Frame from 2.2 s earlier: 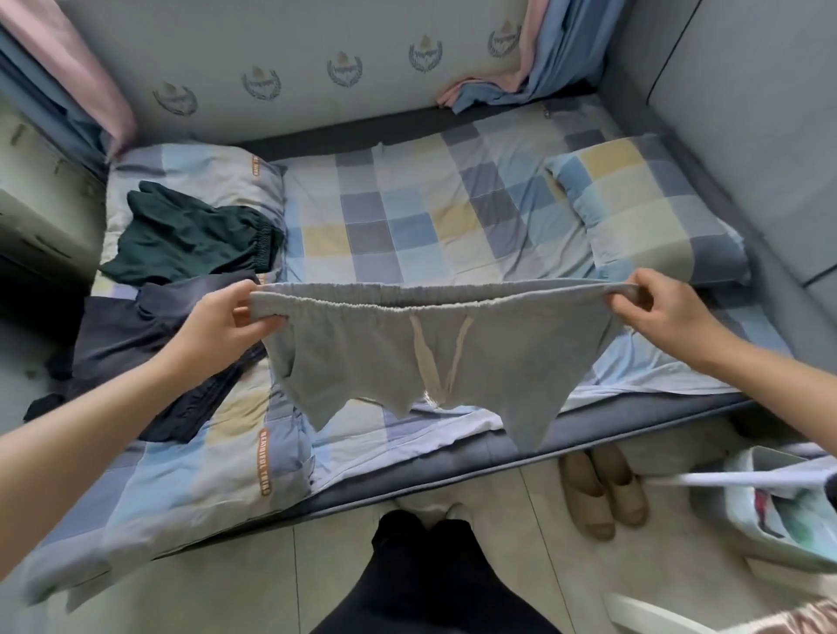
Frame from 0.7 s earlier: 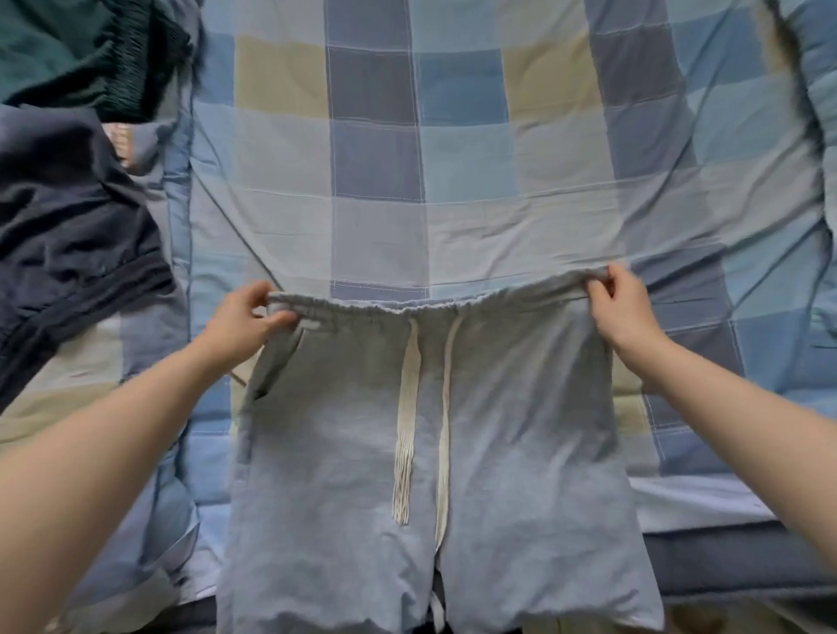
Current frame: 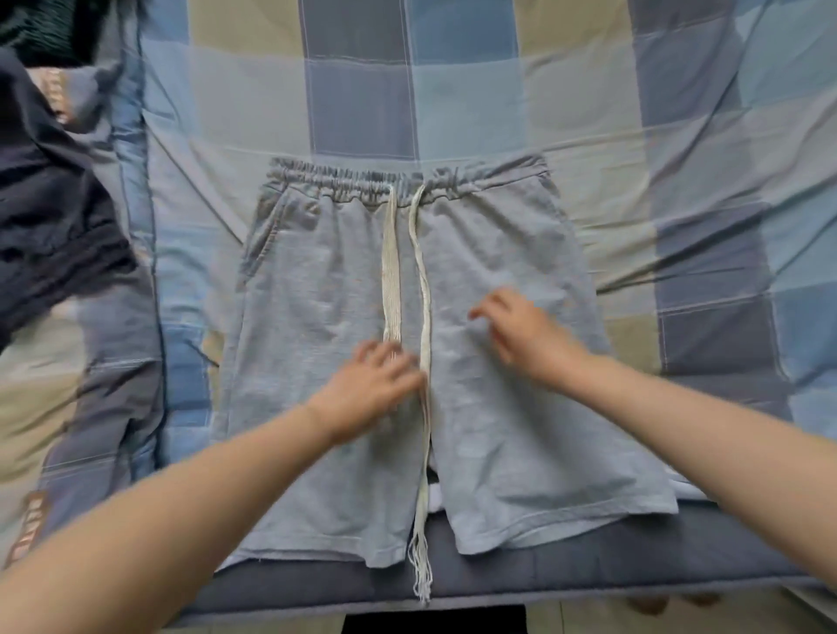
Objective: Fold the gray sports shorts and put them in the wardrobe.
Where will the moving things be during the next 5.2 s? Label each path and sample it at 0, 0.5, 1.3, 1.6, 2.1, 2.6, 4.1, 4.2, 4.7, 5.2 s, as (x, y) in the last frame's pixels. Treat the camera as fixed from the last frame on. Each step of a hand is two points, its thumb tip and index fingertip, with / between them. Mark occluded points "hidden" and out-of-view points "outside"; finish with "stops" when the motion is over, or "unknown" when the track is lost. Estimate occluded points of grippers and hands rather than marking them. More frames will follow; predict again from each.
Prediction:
light gray drawstring sports shorts: (429, 356) (419, 351) (431, 365) (436, 363) (431, 364) (408, 365) (311, 382) (306, 383) (325, 367) (324, 352)
left hand: (388, 400)/(418, 376) (421, 534)/(414, 538) (408, 216)/(399, 205) (427, 318)/(439, 281) (558, 398)/(540, 379) (544, 429)/(558, 406) (189, 520)/(190, 525) (193, 528)/(179, 543) (229, 534)/(220, 456) (353, 541)/(373, 469)
right hand: (501, 334)/(476, 315) (458, 438)/(409, 416) (445, 407)/(433, 369) (553, 401)/(552, 365) (620, 446)/(632, 444) (598, 307)/(591, 318) (253, 210)/(256, 224) (241, 229)/(241, 236) (404, 329)/(399, 318) (407, 433)/(400, 434)

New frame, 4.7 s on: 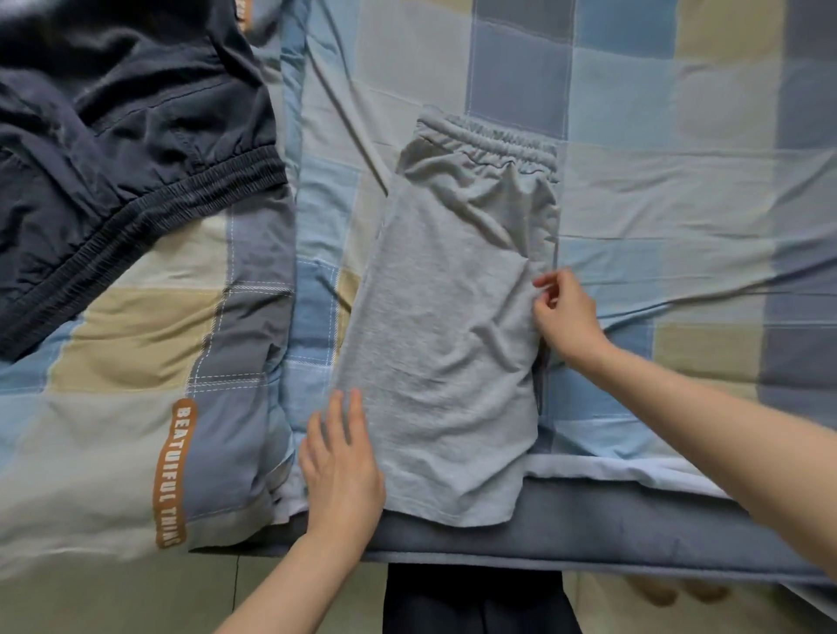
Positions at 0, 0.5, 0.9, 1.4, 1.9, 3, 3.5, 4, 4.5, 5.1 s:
light gray drawstring sports shorts: (451, 327) (448, 313) (454, 311) (452, 309) (452, 305) (450, 312) (446, 310) (467, 263) (467, 262) (469, 270)
left hand: (356, 472)/(351, 396) (458, 497)/(500, 430) (473, 506)/(523, 487) (475, 532)/(480, 524) (475, 537)/(506, 509) (447, 530)/(440, 514) (309, 396)/(386, 388) (364, 313)/(374, 340) (339, 331)/(346, 317) (399, 309)/(437, 297)
right hand: (546, 301)/(538, 290) (531, 401)/(523, 401) (529, 412)/(517, 418) (505, 453)/(508, 428) (515, 409)/(518, 401) (497, 439)/(471, 425) (481, 436)/(445, 426) (512, 338)/(494, 339) (566, 340)/(564, 323) (522, 322)/(488, 309)

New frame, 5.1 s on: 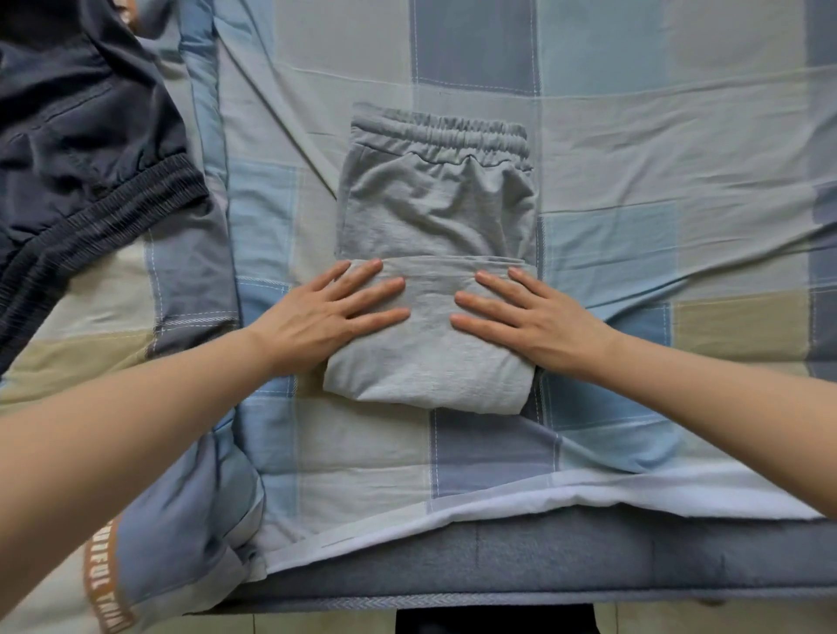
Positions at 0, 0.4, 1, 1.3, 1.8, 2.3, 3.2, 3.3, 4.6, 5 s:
light gray drawstring sports shorts: (434, 268) (470, 361) (462, 342) (455, 338) (573, 443) hidden hidden hidden hidden hidden
left hand: (356, 324)/(400, 303) (383, 358)/(391, 367) (366, 359)/(371, 376) (383, 306)/(370, 319) (463, 438)/(431, 396) unknown
right hand: (502, 322)/(462, 310) (540, 386)/(530, 378) (582, 340)/(568, 358) (513, 322)/(562, 295) (689, 434)/(733, 357) unknown

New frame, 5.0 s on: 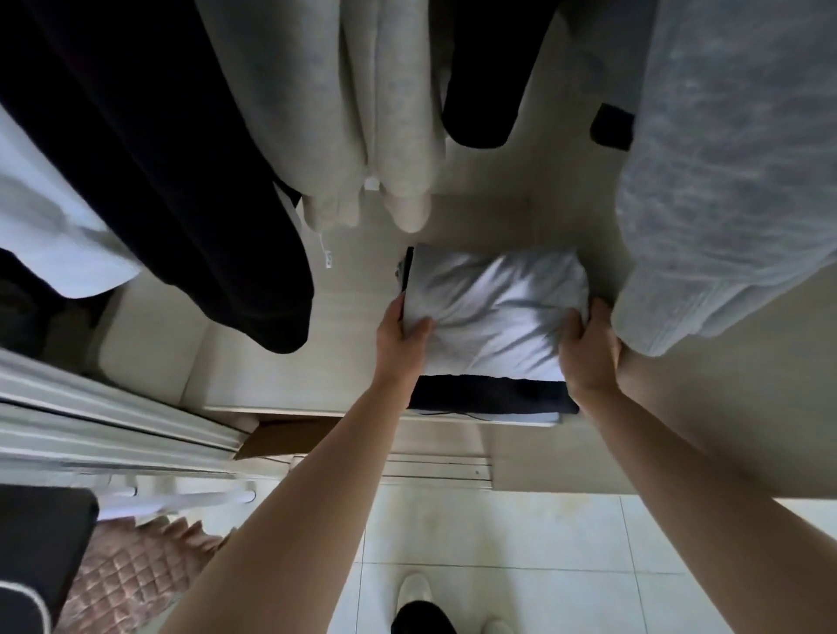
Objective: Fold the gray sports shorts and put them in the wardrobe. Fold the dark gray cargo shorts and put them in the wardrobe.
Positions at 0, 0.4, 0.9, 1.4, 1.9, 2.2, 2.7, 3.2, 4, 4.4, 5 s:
light gray drawstring sports shorts: (494, 314) (481, 325) (485, 327) (485, 327) hidden hidden hidden hidden hidden hidden hidden
left hand: (427, 324)/(414, 297) (418, 379)/(429, 332) (419, 458)/(410, 404) outside unknown
right hand: (575, 328)/(574, 333) (533, 365)/(560, 326) (542, 436)/(546, 385) outside unknown

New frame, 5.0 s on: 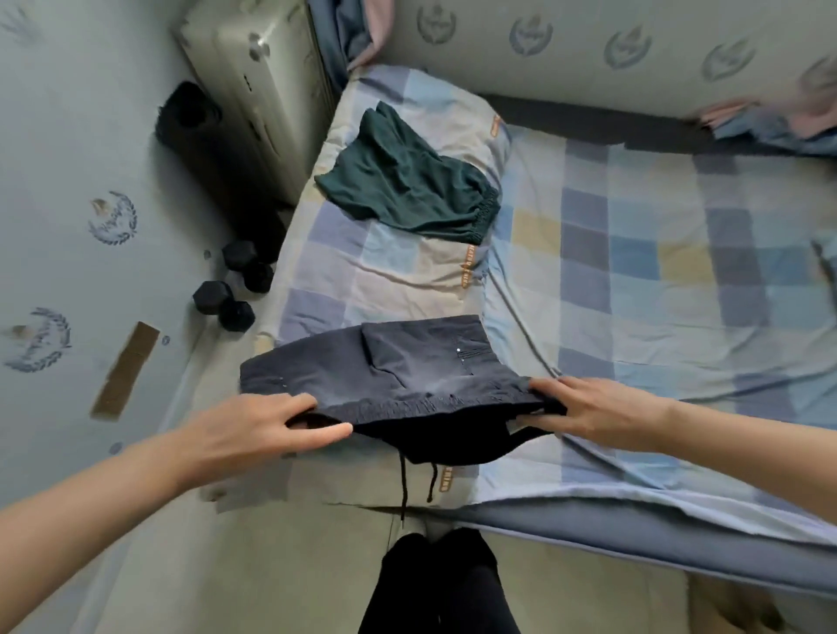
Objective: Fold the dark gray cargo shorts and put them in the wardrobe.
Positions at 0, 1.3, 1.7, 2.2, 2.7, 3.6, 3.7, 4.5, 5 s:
dark gray cargo shorts: (399, 386) (711, 465) (830, 548) (762, 541) (614, 433) (604, 401) (604, 401) (623, 398) (617, 393)
left hand: (272, 423)/(339, 420) (628, 342)/(605, 336) (784, 492)/(714, 459) (703, 432)/(633, 426) (570, 322)/(564, 318) (557, 296)/(548, 273) (563, 332)/(555, 308) (644, 480)/(648, 453) (707, 451)/(711, 456)
right hand: (569, 407)/(535, 410) outside outside outside (716, 349)/(726, 354) (696, 323)/(707, 319) (689, 353)/(696, 358) (748, 466)/(754, 477) (712, 486)/(703, 468)

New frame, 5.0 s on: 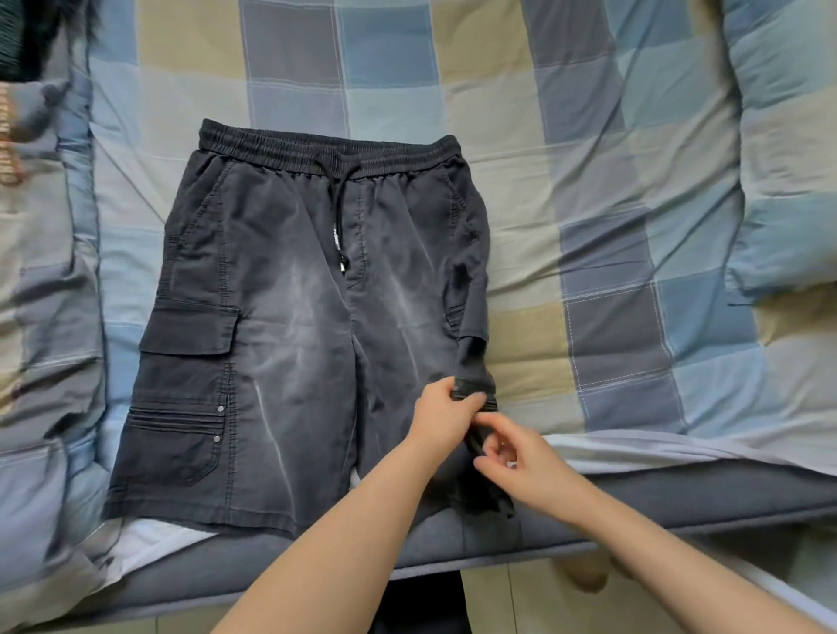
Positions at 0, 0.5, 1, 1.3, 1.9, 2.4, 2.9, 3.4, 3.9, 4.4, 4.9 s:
dark gray cargo shorts: (320, 327) (312, 328) (253, 332) (257, 348) (274, 340) (269, 329) (293, 329) (303, 333) (303, 332) (321, 323) (300, 337)
left hand: (482, 392)/(484, 402) (431, 406)/(443, 404) (228, 419)/(226, 421) (144, 447)/(141, 450) (121, 456)/(122, 441) (130, 446)/(126, 445) (177, 473)/(177, 471) (208, 493)/(218, 504) (208, 500)/(225, 490) (196, 532)/(190, 516) (399, 434)/(390, 373)
right hand: (481, 461)/(464, 434) (449, 199)/(453, 219) (334, 151)/(335, 156) (199, 158)/(201, 177) (178, 199)/(175, 195) (356, 361)/(329, 392) (426, 332)/(414, 344) (383, 382)/(372, 399) (356, 462)/(353, 451) (458, 536)/(463, 550) (405, 350)/(404, 366)

